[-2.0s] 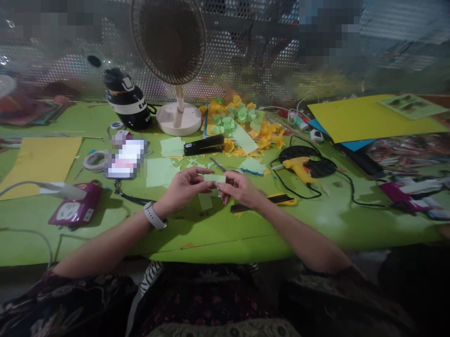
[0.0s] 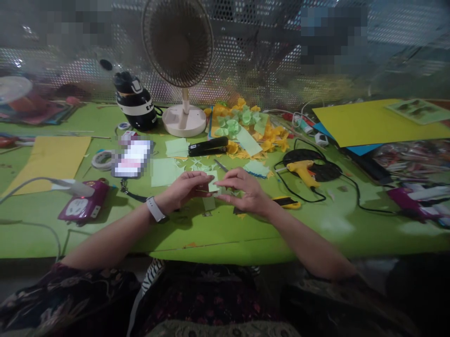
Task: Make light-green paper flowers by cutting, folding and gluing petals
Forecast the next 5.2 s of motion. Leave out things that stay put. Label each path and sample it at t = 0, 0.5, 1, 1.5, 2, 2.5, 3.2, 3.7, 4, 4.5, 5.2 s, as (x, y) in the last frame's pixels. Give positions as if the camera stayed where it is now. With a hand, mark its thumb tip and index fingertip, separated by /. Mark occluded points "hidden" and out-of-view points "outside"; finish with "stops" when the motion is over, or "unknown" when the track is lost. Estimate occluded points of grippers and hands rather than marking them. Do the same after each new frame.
black-handled scissors: (223, 167) (223, 167) (223, 167) (223, 167) (223, 167) (223, 167) (223, 167) (230, 175) (233, 175) (230, 170) (218, 176)
folded light-green paper piece: (213, 183) (214, 186) (219, 184) (219, 184) (218, 184) (218, 187) (218, 183) (212, 173) (211, 171) (209, 170) (204, 162)
left hand: (212, 177)/(210, 182) (219, 184)/(216, 189) (220, 188)/(221, 191) (219, 189)/(223, 190) (219, 186)/(222, 191) (221, 190)/(219, 198) (218, 181)/(214, 184) (212, 175)/(207, 176) (211, 175)/(207, 173) (210, 172)/(205, 171) (203, 164)/(200, 167)
right hand: (219, 195)/(212, 187) (221, 188)/(217, 189) (219, 182)/(224, 183) (219, 182)/(224, 184) (219, 182)/(226, 183) (218, 186)/(229, 195) (224, 178)/(230, 186) (238, 185)/(242, 180) (241, 186)/(244, 181) (237, 186)/(238, 180) (217, 192)/(229, 186)

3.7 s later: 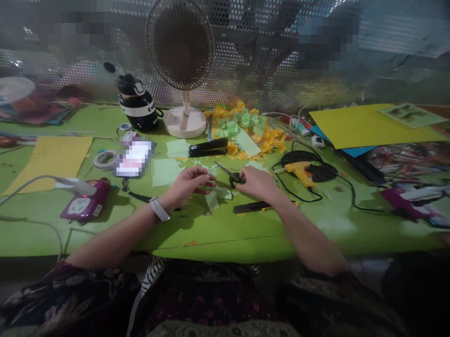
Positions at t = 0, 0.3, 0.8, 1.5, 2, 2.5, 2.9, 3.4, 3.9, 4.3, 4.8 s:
black-handled scissors: (231, 175) (233, 175) (232, 169) (224, 176) (222, 182) stops
folded light-green paper piece: (212, 173) (212, 171) (210, 170) (205, 163) (206, 165) stops
left hand: (213, 175)/(208, 176) (211, 174)/(208, 173) (210, 171)/(205, 171) (204, 164)/(201, 167) stops
right hand: (237, 185)/(241, 180) (240, 186)/(243, 182) (237, 186)/(237, 180) (218, 191)/(229, 186) (216, 194)/(227, 189) (215, 192)/(227, 190) stops

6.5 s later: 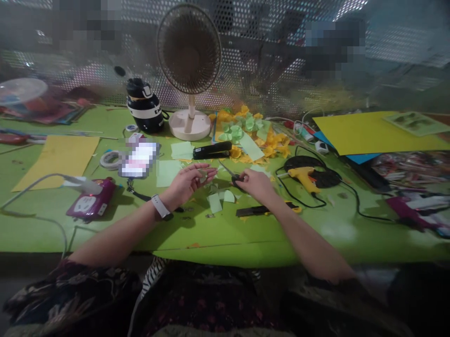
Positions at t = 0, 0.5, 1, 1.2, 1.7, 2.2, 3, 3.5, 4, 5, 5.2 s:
folded light-green paper piece: (204, 175) (206, 172) (206, 172) (206, 173) (209, 176) (208, 176) (217, 181) (220, 187) (221, 184) stops
light-green paper petal: (229, 197) (227, 200) (224, 200) (223, 200) (223, 201) (225, 194) (221, 183) (228, 184) stops
left hand: (206, 174)/(208, 166) (208, 169)/(205, 168) (207, 169)/(207, 165) (210, 171)/(207, 167) (212, 171)/(210, 169) (212, 170)/(205, 173) (222, 181)/(213, 168) (225, 187)/(217, 185) stops
right hand: (235, 182)/(240, 181) (224, 196)/(231, 196) (221, 201)/(231, 198) (223, 197)/(229, 197) (219, 201)/(224, 194) (222, 188)/(229, 186) (217, 189)/(218, 170) (229, 181)/(228, 167) (225, 183)/(225, 170) stops

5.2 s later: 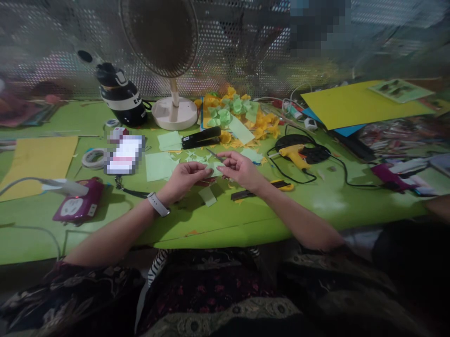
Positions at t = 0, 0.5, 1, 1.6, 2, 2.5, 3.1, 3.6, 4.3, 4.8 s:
folded light-green paper piece: (213, 169) (213, 170) (213, 170) (213, 169) (213, 170) (212, 168) (195, 153) (198, 158) (211, 178) (191, 149)
small light-green paper rectangle: (207, 196) (207, 196) (207, 196) (207, 196) (207, 196) (207, 196) (210, 194) (246, 156) (230, 157) hidden
left hand: (214, 171)/(211, 173) (213, 172)/(209, 173) (213, 171)/(208, 172) (211, 172)/(208, 173) (213, 171)/(208, 173) (212, 169)/(206, 170) (192, 154)/(187, 154) (194, 158)/(189, 158) (208, 179)/(202, 178) (186, 151)/(182, 152)
right hand: (216, 169)/(216, 158) (217, 169)/(215, 158) (216, 169)/(215, 158) (216, 170)/(215, 159) (216, 169)/(214, 159) (218, 168)/(216, 158) (206, 186)/(211, 185) (246, 148)/(247, 146) (242, 157)/(241, 155) (193, 128)/(203, 129)

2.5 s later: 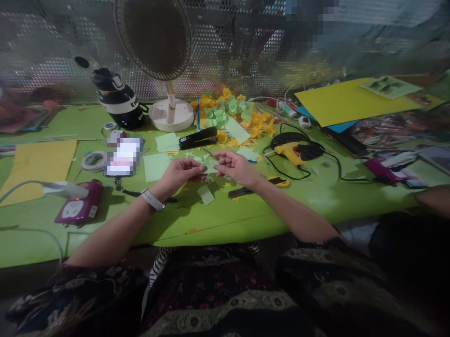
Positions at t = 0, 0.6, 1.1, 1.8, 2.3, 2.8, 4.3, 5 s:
black stapler: (198, 139) (198, 139) (198, 139) (198, 139) (192, 140) (204, 141) (223, 183) (220, 186)
folded light-green paper piece: (210, 168) (192, 153) (195, 158) (208, 177) (188, 149) (172, 133) (200, 177) (201, 181)
small light-green paper rectangle: (205, 194) (208, 191) (242, 154) (227, 156) hidden hidden (228, 155) (228, 155)
left hand: (209, 168)/(203, 170) (189, 154)/(185, 154) (192, 158)/(187, 158) (206, 178)/(200, 178) (184, 151)/(179, 152) (166, 138)/(163, 139) (198, 179)/(195, 178) (205, 185)/(199, 184)
right hand: (214, 168)/(213, 157) (204, 184)/(209, 184) (242, 147)/(243, 145) (238, 156)/(237, 154) (190, 129)/(200, 130) (194, 135)/(200, 134) (227, 185)/(204, 172) (193, 161)/(195, 150)

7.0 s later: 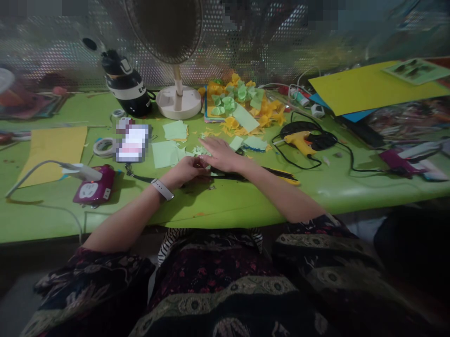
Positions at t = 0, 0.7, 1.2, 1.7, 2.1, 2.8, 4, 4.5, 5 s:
right hand: (199, 156)/(197, 139) (199, 156)/(197, 140) (198, 156)/(197, 140) (199, 156)/(198, 141) (198, 156)/(198, 141) (198, 156)/(197, 142) (180, 134)/(185, 131) unknown

